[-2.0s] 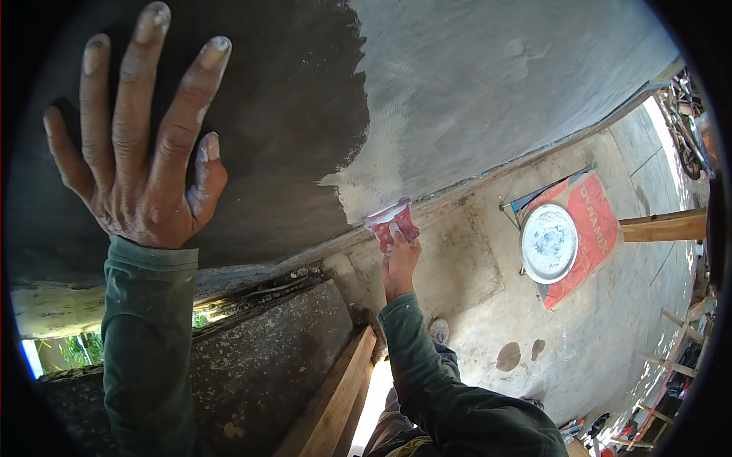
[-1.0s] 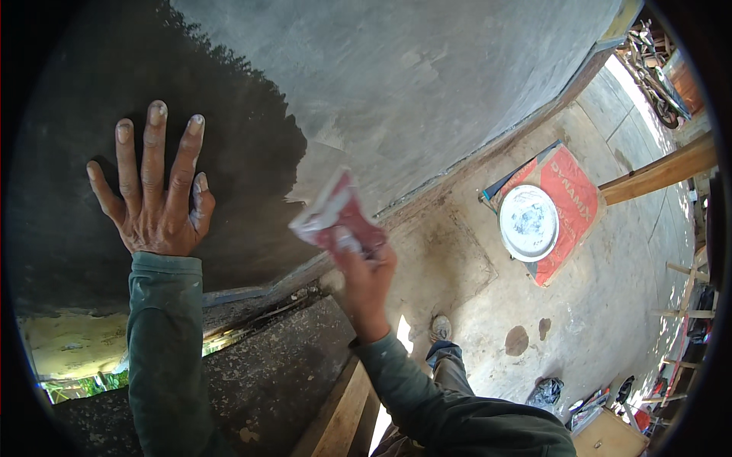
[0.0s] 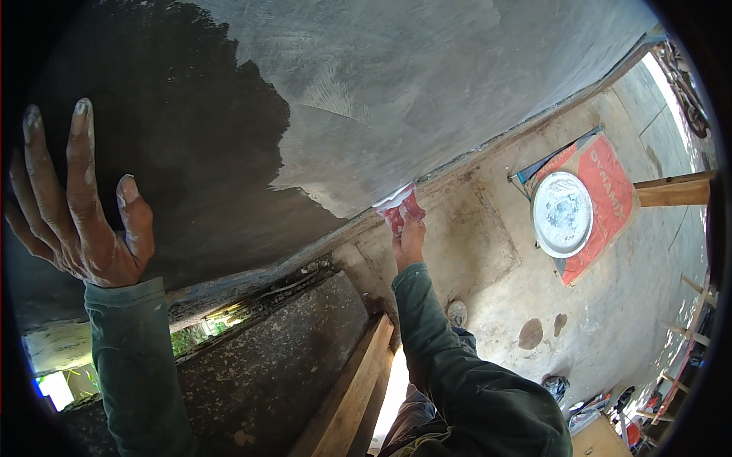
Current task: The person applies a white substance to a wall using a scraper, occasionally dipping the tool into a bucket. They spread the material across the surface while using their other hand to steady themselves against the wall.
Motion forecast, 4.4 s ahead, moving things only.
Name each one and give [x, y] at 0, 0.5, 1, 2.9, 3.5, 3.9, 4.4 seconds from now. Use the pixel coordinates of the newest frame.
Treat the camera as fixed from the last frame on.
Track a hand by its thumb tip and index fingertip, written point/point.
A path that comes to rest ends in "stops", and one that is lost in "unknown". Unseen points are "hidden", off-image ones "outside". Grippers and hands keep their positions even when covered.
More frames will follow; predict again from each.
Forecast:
red plastic scraper: [399, 209] [400, 191] [336, 172] [360, 231] [348, 222] [333, 203] [340, 52]
left hand: [115, 169]/[80, 106] [130, 165]/[115, 96] [141, 165]/[138, 95] [115, 218]/[91, 157] [140, 210]/[137, 164] [167, 208]/[155, 155] [171, 201]/[152, 150]
right hand: [404, 208]/[405, 202] [402, 202]/[405, 189] [322, 193]/[333, 148] [364, 233]/[366, 226] [358, 226]/[358, 216] [349, 209]/[347, 194] [430, 115]/[447, 35]

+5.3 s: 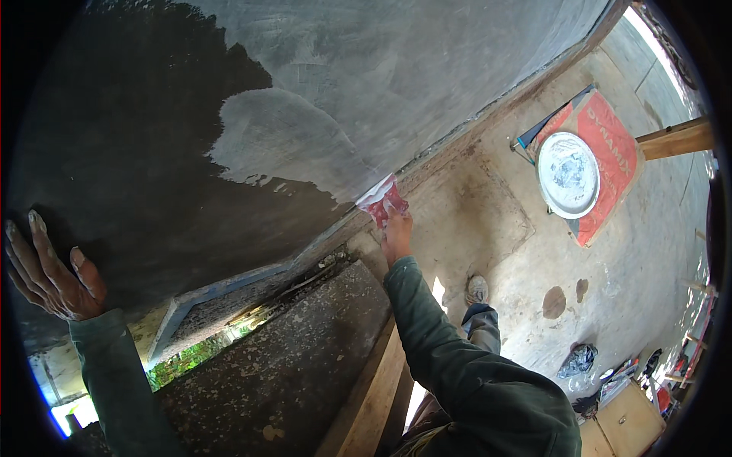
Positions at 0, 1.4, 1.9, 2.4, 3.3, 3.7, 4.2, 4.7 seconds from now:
red plastic scraper: [383, 201] [342, 147] [408, 196] [359, 185] [383, 207] [383, 204] [358, 206] [285, 253]
left hand: [68, 249]/[37, 213] [77, 245]/[52, 195] [79, 240]/[46, 194] [77, 242]/[45, 194] [70, 246]/[34, 209] [68, 248]/[35, 216] [75, 250]/[40, 200] [78, 245]/[51, 192]
right hand: [387, 203]/[387, 198] [335, 166]/[342, 133] [410, 203]/[410, 191] [355, 203]/[358, 184] [385, 208]/[386, 202] [387, 208]/[387, 202] [362, 215]/[366, 202] [304, 271]/[298, 250]

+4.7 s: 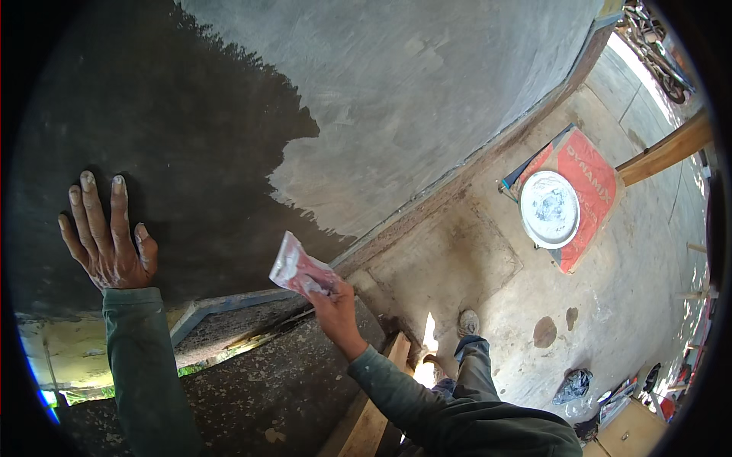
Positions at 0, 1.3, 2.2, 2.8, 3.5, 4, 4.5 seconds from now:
red plastic scraper: [302, 270] [406, 267] hidden hidden hidden hidden hidden
left hand: [137, 224]/[121, 172] [171, 220]/[168, 178] [252, 277]/[179, 257] [239, 234]/[171, 258] [246, 226]/[175, 242] [263, 199]/[188, 211] [265, 209]/[189, 218]
right hand: [318, 286]/[313, 268] [419, 264]/[409, 257] unknown

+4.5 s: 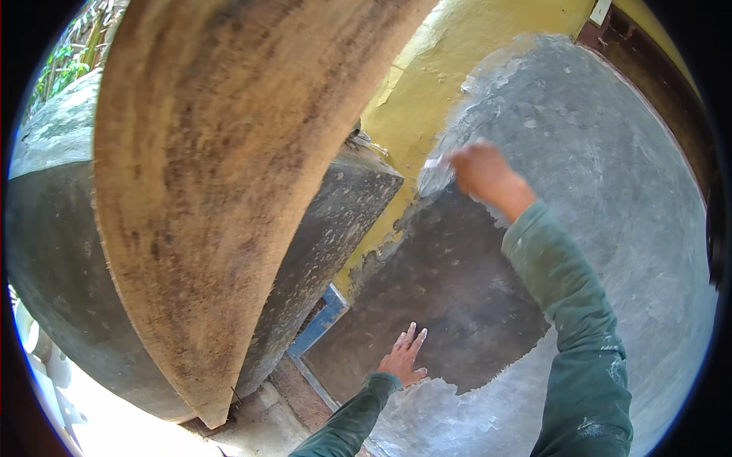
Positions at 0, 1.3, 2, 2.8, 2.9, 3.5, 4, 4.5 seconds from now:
red plastic scraper: [441, 163] [453, 141] [454, 142] [460, 92] [444, 111] [448, 117] [465, 187] [497, 244]
right hand: [461, 170]/[455, 170] [469, 133]/[461, 132] [476, 142]/[465, 142] [465, 103]/[463, 101] [455, 123]/[453, 123] [457, 126]/[457, 128] [471, 202]/[466, 200] [504, 265]/[501, 258]

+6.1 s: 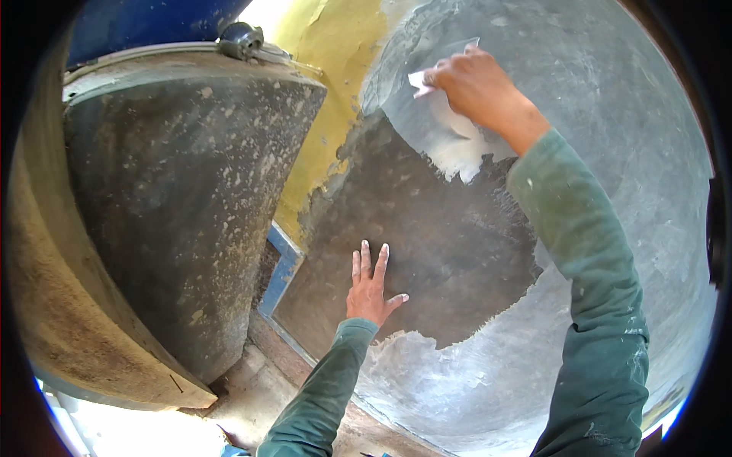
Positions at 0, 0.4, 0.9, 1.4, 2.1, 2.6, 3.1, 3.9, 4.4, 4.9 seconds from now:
red plastic scraper: [428, 79] [483, 219] [360, 78] [477, 210] [455, 23] [512, 219] [405, 24] [510, 202] [498, 327] [531, 263]
left hand: [403, 298]/[386, 246] [403, 300]/[385, 248] [405, 301]/[387, 249] [402, 299]/[385, 249] [401, 300]/[383, 249] [402, 300]/[385, 249] [402, 301]/[384, 250] [395, 302]/[377, 250] [395, 283]/[386, 227] [381, 273]/[379, 209]
right hand: [449, 78]/[444, 81] [489, 234]/[489, 231] [383, 72]/[371, 76] [482, 228]/[484, 226] [480, 27]/[459, 22] [524, 217]/[519, 219] [428, 23]/[418, 22] [513, 228]/[510, 215] [497, 343]/[496, 324] [511, 283]/[539, 262]

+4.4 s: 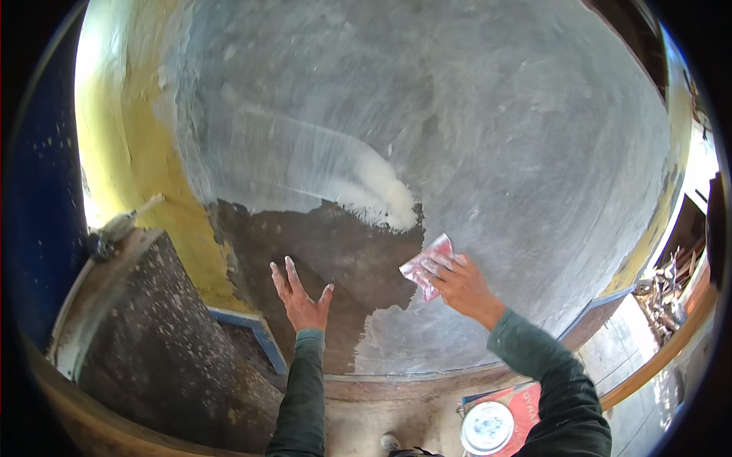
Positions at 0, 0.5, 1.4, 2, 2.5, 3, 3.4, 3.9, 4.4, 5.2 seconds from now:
red plastic scraper: [428, 266] [410, 202] [327, 225] [303, 209] [301, 173] [460, 190] [311, 126] [202, 122] [333, 177] [471, 259]
left hand: [328, 289]/[285, 260] [314, 289]/[271, 251] [308, 298]/[273, 254] [309, 300]/[275, 253] [308, 301]/[274, 254] [307, 294]/[270, 253] [312, 296]/[277, 255] [291, 288]/[258, 260] [294, 268]/[262, 251] [350, 253]/[316, 235]
right hand: [438, 278]/[423, 265] [406, 229]/[414, 197] [332, 246]/[325, 219] [310, 229]/[299, 198] [304, 194]/[301, 164] [446, 198]/[457, 184] [303, 148]/[313, 117] [217, 122]/[213, 123] [343, 200]/[342, 192] [479, 272]/[468, 256]

